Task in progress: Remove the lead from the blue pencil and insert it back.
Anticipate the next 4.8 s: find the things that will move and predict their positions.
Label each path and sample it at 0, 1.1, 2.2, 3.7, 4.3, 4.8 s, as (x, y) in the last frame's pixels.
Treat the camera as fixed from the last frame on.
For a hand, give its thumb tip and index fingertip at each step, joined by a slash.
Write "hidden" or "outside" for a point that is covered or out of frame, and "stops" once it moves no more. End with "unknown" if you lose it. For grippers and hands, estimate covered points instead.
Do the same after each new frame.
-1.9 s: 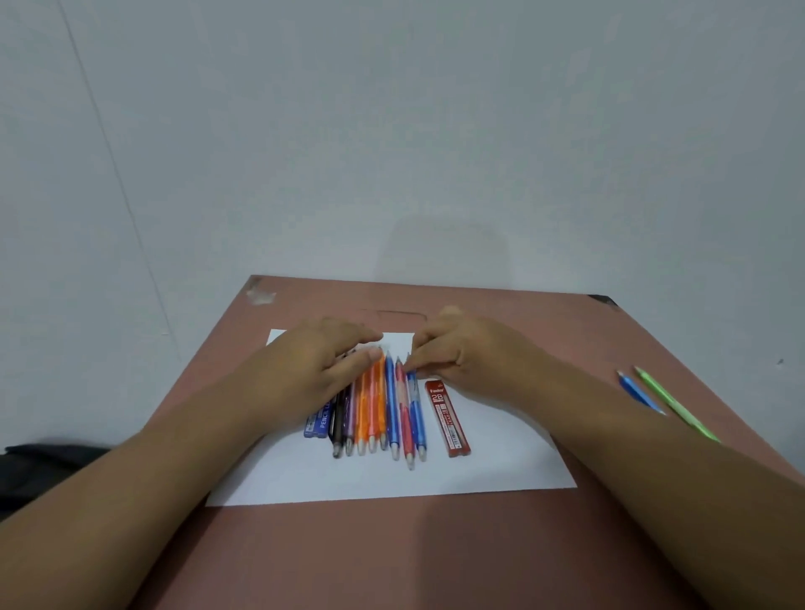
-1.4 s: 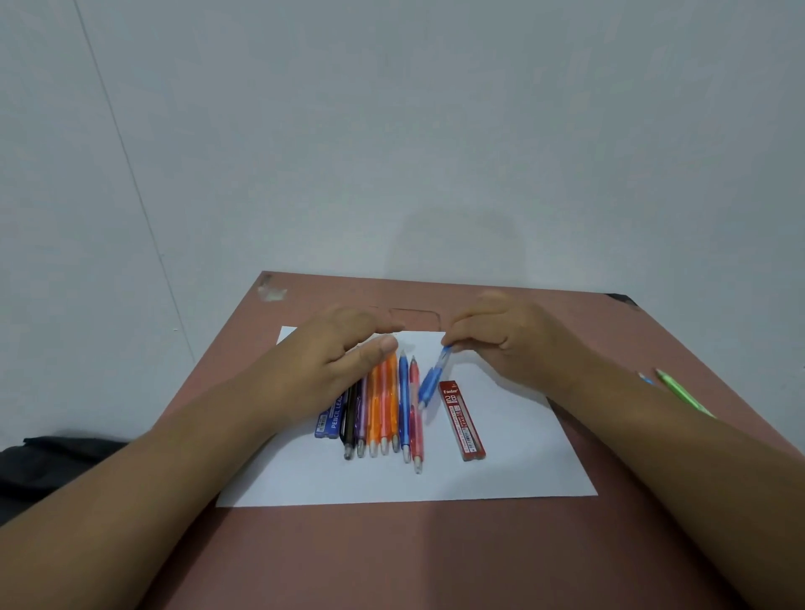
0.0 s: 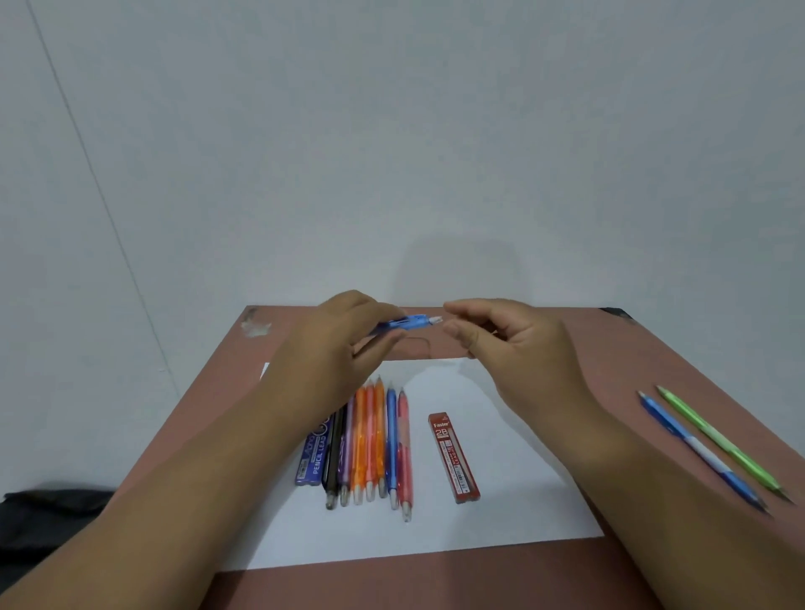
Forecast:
blue mechanical pencil: (392, 326) (388, 350) (399, 358) (397, 360) (437, 348) (433, 362)
small clear pencil cap: (436, 321) hidden hidden hidden (476, 368) (476, 368)
left hand: (399, 332)/(399, 311) (399, 340)/(401, 317) (411, 350)/(413, 334) (418, 350)/(419, 336) (386, 331)/(389, 316) (402, 344)/(401, 336)
right hand: (450, 322)/(448, 300) (482, 365)/(475, 372) (448, 341)/(443, 343) (434, 347)/(428, 333) (483, 334)/(476, 331) (481, 351)/(471, 345)

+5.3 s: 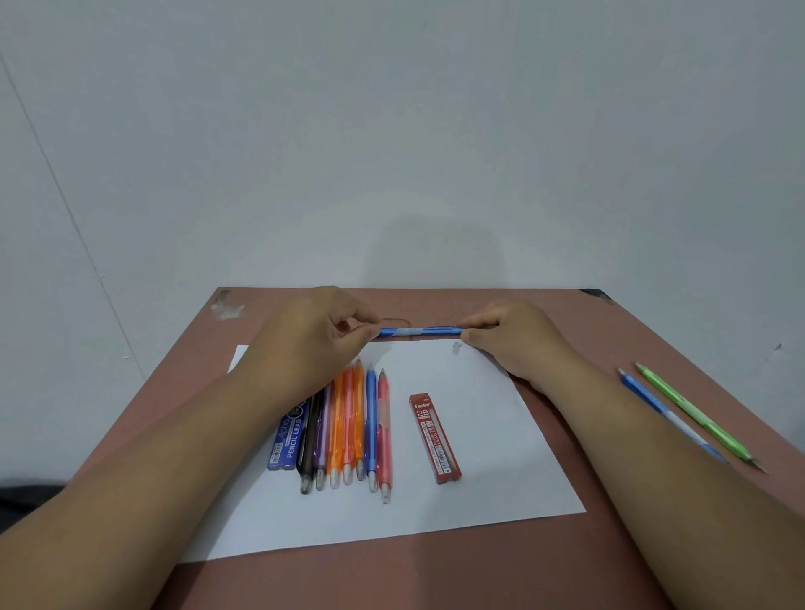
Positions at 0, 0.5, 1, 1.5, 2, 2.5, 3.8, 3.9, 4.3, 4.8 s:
red and clear lead refill case: (435, 438) (435, 438) (435, 438) (420, 339) (409, 318) (417, 318) (414, 321) (422, 313) (431, 312) (442, 299)
left hand: (377, 323)/(379, 319) (373, 323)/(376, 317) (373, 322)/(374, 317) (398, 314)/(406, 320) (399, 303)/(413, 305) (407, 302)/(404, 324) (381, 289)/(401, 289) (382, 292)/(398, 287) (385, 302)/(401, 300) (380, 298)/(411, 325)
right hand: (468, 330)/(455, 325) (445, 349)/(436, 330) (452, 484)/(408, 390) (417, 393)/(414, 290) (425, 317)/(402, 297) (423, 311)/(402, 305) (416, 342)/(406, 318) (423, 328)/(406, 302) (424, 323)/(419, 293) (465, 302)/(442, 282)

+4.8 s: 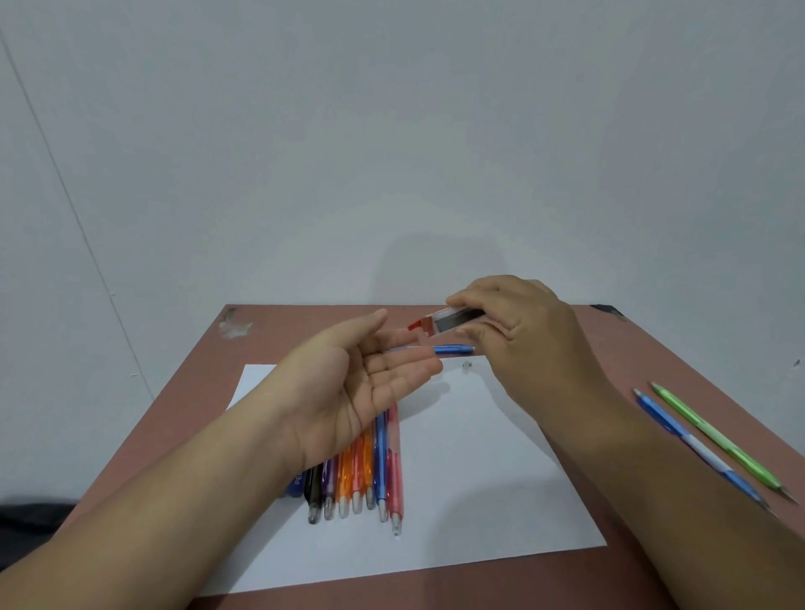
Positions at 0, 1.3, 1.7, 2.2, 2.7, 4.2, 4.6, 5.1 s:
red and clear lead refill case: (452, 318) (450, 331) (444, 342) (449, 335) (446, 340) (459, 320) (452, 335) (462, 319)
left hand: (390, 319)/(421, 345) (371, 302)/(426, 359) (369, 302)/(426, 358) (369, 302)/(427, 363) (370, 303)/(423, 360) stops
right hand: (476, 322)/(452, 302) (455, 329)/(435, 251) (468, 334)/(418, 306) (454, 332)/(446, 252) (461, 333)/(424, 302) (471, 324)/(437, 245) (480, 327)/(432, 301) (472, 321)/(485, 231)

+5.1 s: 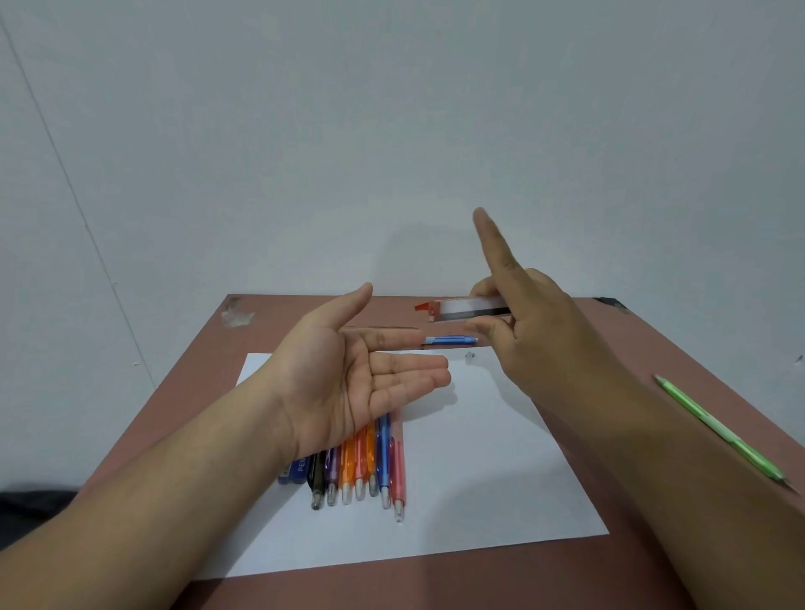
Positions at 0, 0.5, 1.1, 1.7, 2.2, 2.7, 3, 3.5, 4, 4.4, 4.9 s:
red and clear lead refill case: (467, 308) (458, 312) (451, 316) (449, 317) (456, 315) (471, 311) (473, 313) (473, 310) (467, 314) (459, 324) (453, 368)
thin pencil lead: hidden hidden hidden hidden (418, 324) (409, 312) (405, 307) (393, 293) stops
left hand: (375, 287)/(428, 345) (402, 314)/(410, 326) (414, 329)/(420, 332) (414, 327)/(419, 335) (397, 320)/(402, 329) (368, 305)/(374, 315) (358, 301)/(366, 309) (341, 293)/(352, 304) stops
right hand: (476, 311)/(491, 218) (486, 320)/(451, 291) (480, 323)/(441, 296) (474, 324)/(440, 297) (471, 321)/(441, 295) (475, 319)/(449, 292) (473, 323)/(450, 297) (466, 317)/(462, 294) (471, 315)/(458, 273) (449, 334)/(449, 261) (438, 366)/(420, 312)

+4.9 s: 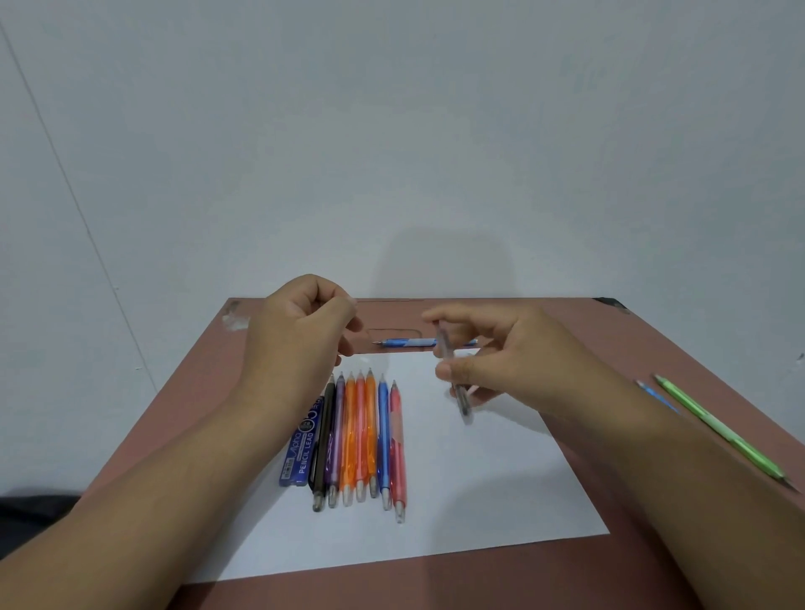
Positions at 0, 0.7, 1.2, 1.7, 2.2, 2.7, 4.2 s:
blue mechanical pencil: (424, 342) (424, 342) (424, 342) (424, 342) (436, 342) (432, 339) (379, 323)
red and clear lead refill case: (453, 370) (450, 443) stops
thin pencil lead: (391, 299) (415, 314) (422, 329) (435, 323) (458, 308) (463, 303) (426, 317)
left hand: (342, 300)/(351, 311) (379, 309)/(382, 315) (400, 324)/(400, 332) (402, 327)/(398, 312) (412, 329)/(411, 322) (415, 338)/(417, 335) (385, 327)/(392, 311)
right hand: (437, 368)/(419, 315) (445, 343)/(438, 329) (445, 332)/(440, 332) (460, 327)/(452, 330) (481, 315)/(474, 319) (486, 313)/(479, 318) (449, 319)/(446, 309)

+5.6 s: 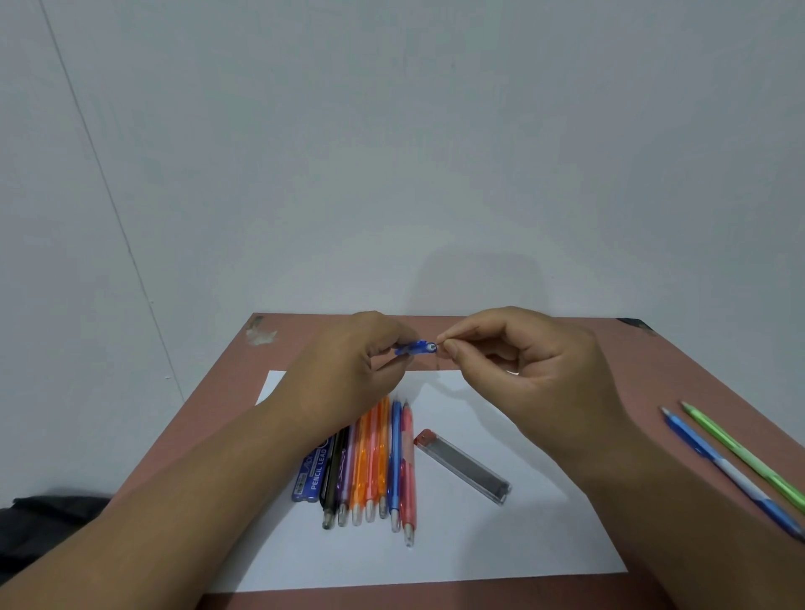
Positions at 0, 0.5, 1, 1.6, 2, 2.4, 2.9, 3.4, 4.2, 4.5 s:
blue mechanical pencil: (405, 350) (405, 352) (407, 354) (409, 350) (412, 349) (413, 351) (415, 351) (398, 334) (411, 334) (410, 341)
thin pencil lead: (439, 345) (443, 341) (447, 331) (451, 319) (455, 322) (457, 325) hidden hidden hidden hidden
left hand: (408, 351)/(422, 339) (408, 353)/(422, 340) (411, 358)/(425, 342) (410, 356)/(423, 337) (412, 357)/(426, 336) (412, 357)/(428, 337) (413, 354)/(430, 334) (387, 341)/(406, 316) (404, 340)/(414, 317) (403, 343)/(416, 324)
right hand: (456, 348)/(447, 338) (458, 347)/(450, 337) (458, 345)/(449, 334) (464, 334)/(460, 304) (473, 324)/(466, 319) (468, 329)/(461, 323) (473, 327)/(462, 323) (501, 353)/(484, 353) (505, 325)/(492, 327) (481, 326)/(481, 297)

